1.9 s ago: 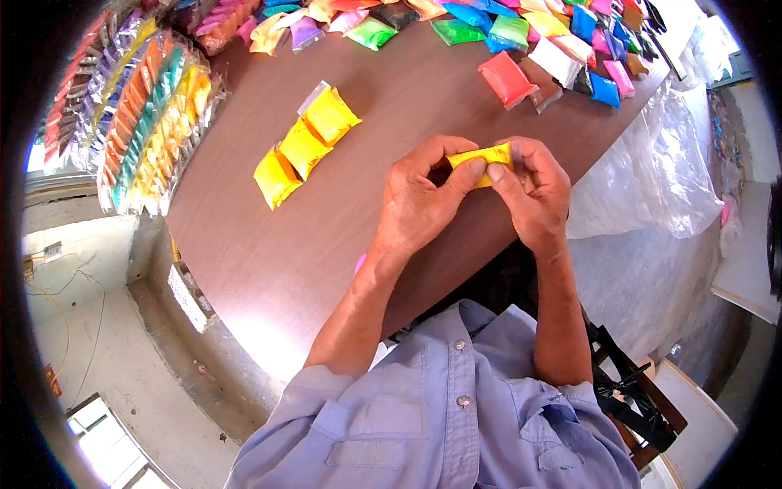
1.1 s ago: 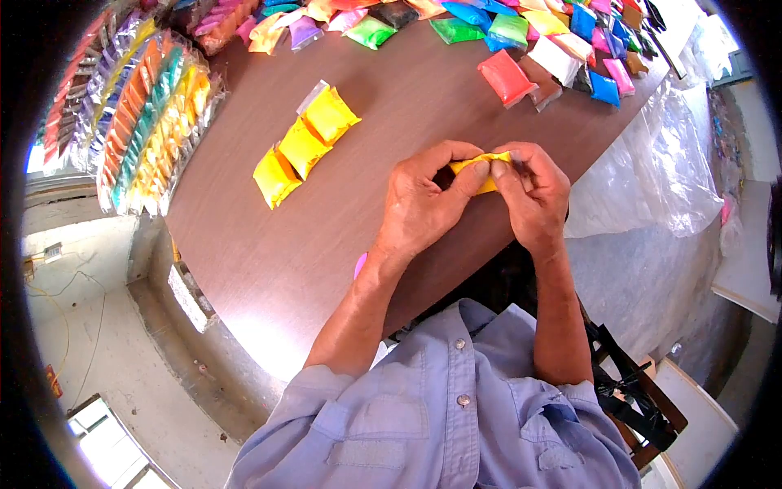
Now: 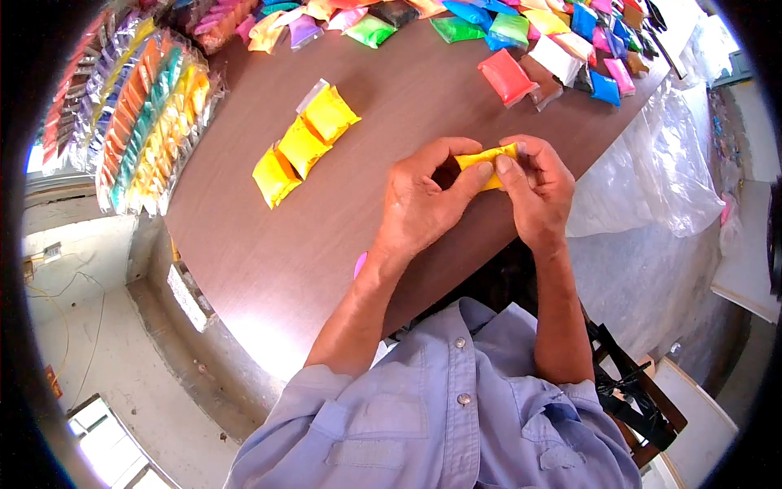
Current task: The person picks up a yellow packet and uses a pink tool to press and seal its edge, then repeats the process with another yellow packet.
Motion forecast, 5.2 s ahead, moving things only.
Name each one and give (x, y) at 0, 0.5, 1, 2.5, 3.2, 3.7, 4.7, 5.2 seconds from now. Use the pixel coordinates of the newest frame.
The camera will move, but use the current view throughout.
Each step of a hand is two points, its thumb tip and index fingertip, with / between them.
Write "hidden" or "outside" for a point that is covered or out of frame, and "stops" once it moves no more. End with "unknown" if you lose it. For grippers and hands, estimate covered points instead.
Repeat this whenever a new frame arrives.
yellow packet with clear sealing strip: (489, 164) (484, 164) (482, 158) (469, 158) (465, 165) (470, 178) (481, 156) (480, 155)
right hand: (501, 158)/(503, 145) (494, 163)/(497, 143) (491, 163)/(496, 139) (490, 167)/(491, 140) (487, 171)/(488, 153) (481, 173)/(484, 159) (493, 163)/(493, 144) (491, 164)/(493, 141)

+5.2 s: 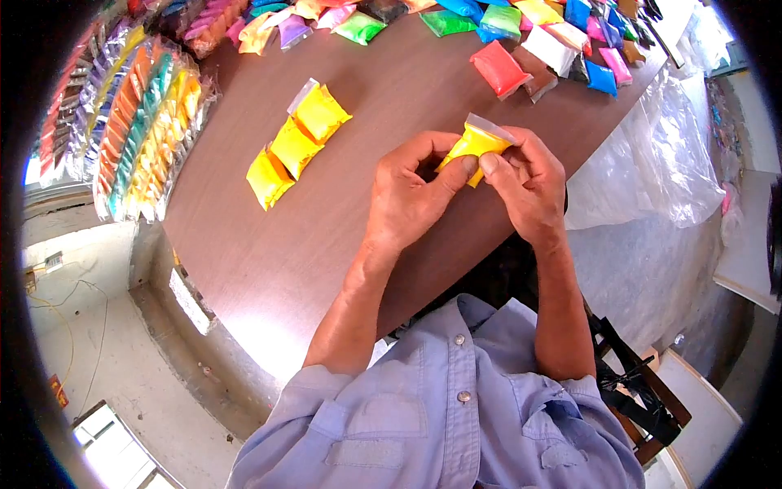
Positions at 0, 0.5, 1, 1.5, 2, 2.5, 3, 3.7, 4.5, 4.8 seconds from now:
yellow packet with clear sealing strip: (473, 149) (475, 144) (489, 142) (484, 147) (483, 155) (475, 165) (472, 167) (475, 161) (479, 150) (488, 154)
right hand: (485, 158)/(486, 135) (486, 157)/(488, 132) (496, 151)/(501, 128) (480, 161)/(490, 130) (488, 160)/(489, 139) (484, 163)/(483, 148) (484, 161)/(483, 150) (493, 156)/(491, 145) stops

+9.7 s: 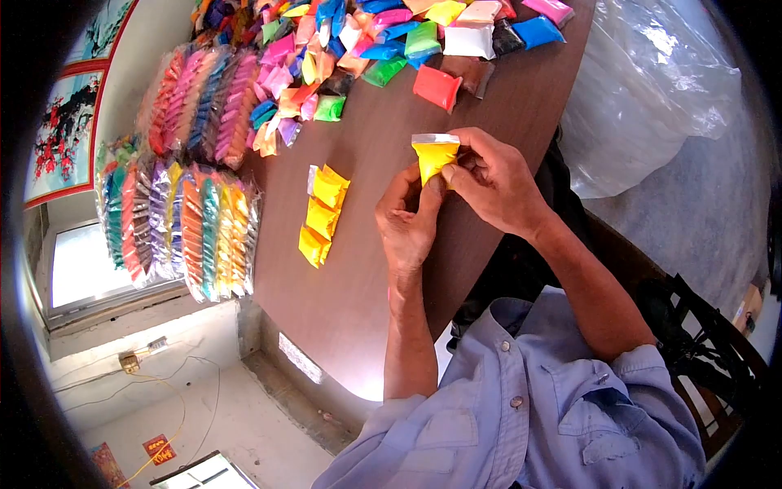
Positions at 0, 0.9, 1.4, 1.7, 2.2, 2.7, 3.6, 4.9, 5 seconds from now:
yellow packet with clear sealing strip: (435, 159) (435, 170) (438, 177) (441, 183) (440, 186) (441, 178) stops
right hand: (448, 169)/(446, 141) (443, 176)/(444, 151) (444, 175)/(444, 158) (445, 176)/(445, 163) (444, 174)/(444, 165) (445, 172)/(446, 157) stops

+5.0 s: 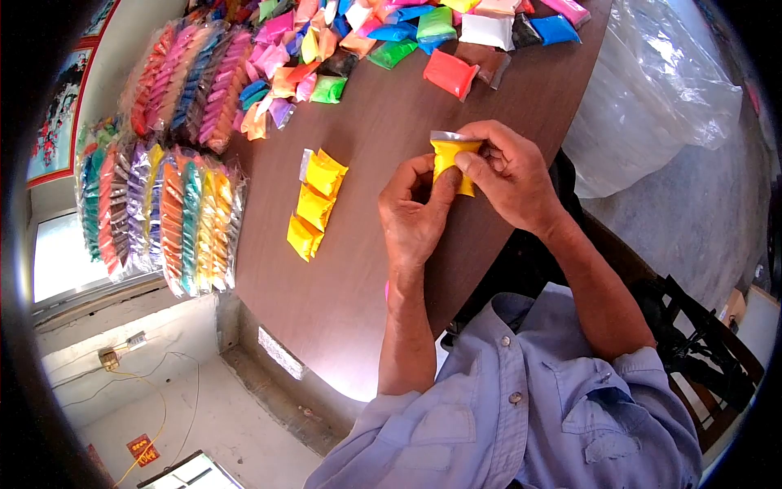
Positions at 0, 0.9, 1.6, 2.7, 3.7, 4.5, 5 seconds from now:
yellow packet with clear sealing strip: (453, 163) (455, 174) (455, 176) (454, 179) (459, 189) stops
left hand: (453, 172)/(444, 159) (450, 168)/(446, 160) (443, 166)/(445, 161) (448, 170)/(442, 163) (355, 233)/(354, 224) (389, 306)/(380, 304) (386, 302)/(379, 301)
right hand: (464, 157)/(462, 140) (464, 161)/(460, 148) (464, 162)/(460, 152) (462, 161)/(458, 152) (460, 166)/(456, 161) (456, 167)/(453, 156) (450, 175)/(451, 157)

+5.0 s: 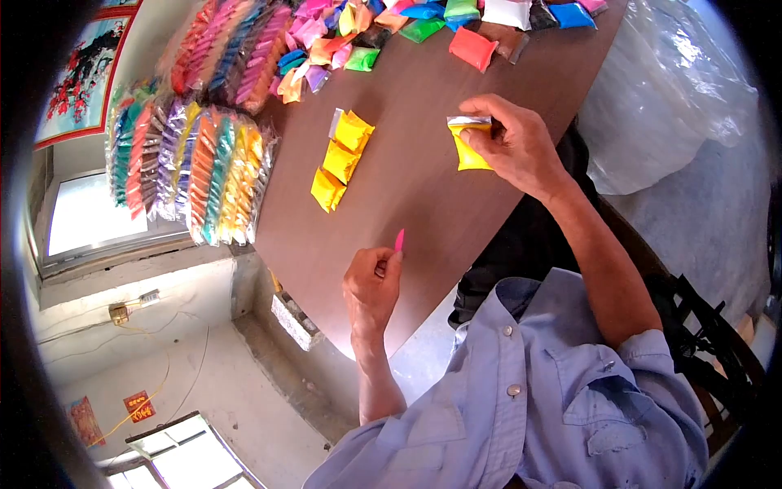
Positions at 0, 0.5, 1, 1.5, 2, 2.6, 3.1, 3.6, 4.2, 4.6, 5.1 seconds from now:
yellow packet with clear sealing strip: (473, 144) (475, 149) (469, 162) (473, 156) (474, 155) (478, 159) (483, 167) (480, 162) stops
pink plastic tool: (397, 253) (398, 252) (394, 246) (426, 187) (435, 155) (458, 152) (467, 155) (457, 138) (442, 152) (452, 167) (439, 162)
left hand: (398, 256)/(391, 255) (400, 255)/(393, 253) (395, 248)/(392, 248) (425, 186)/(422, 183) (434, 149)/(431, 148) (453, 142)/(450, 142) (466, 148)/(463, 147) (462, 131)/(456, 132) (442, 148)/(436, 150) (449, 164)/(444, 164) (436, 158)/(432, 160)
right hand: (466, 132)/(467, 117) (466, 134)/(469, 125) (468, 136)/(461, 130) (472, 183)/(472, 151) (472, 186)/(474, 158) (474, 184)/(475, 162) (482, 179)/(480, 166) (484, 179)/(483, 167) (480, 179)/(483, 169) (478, 179)/(482, 170) (485, 180)/(480, 170)

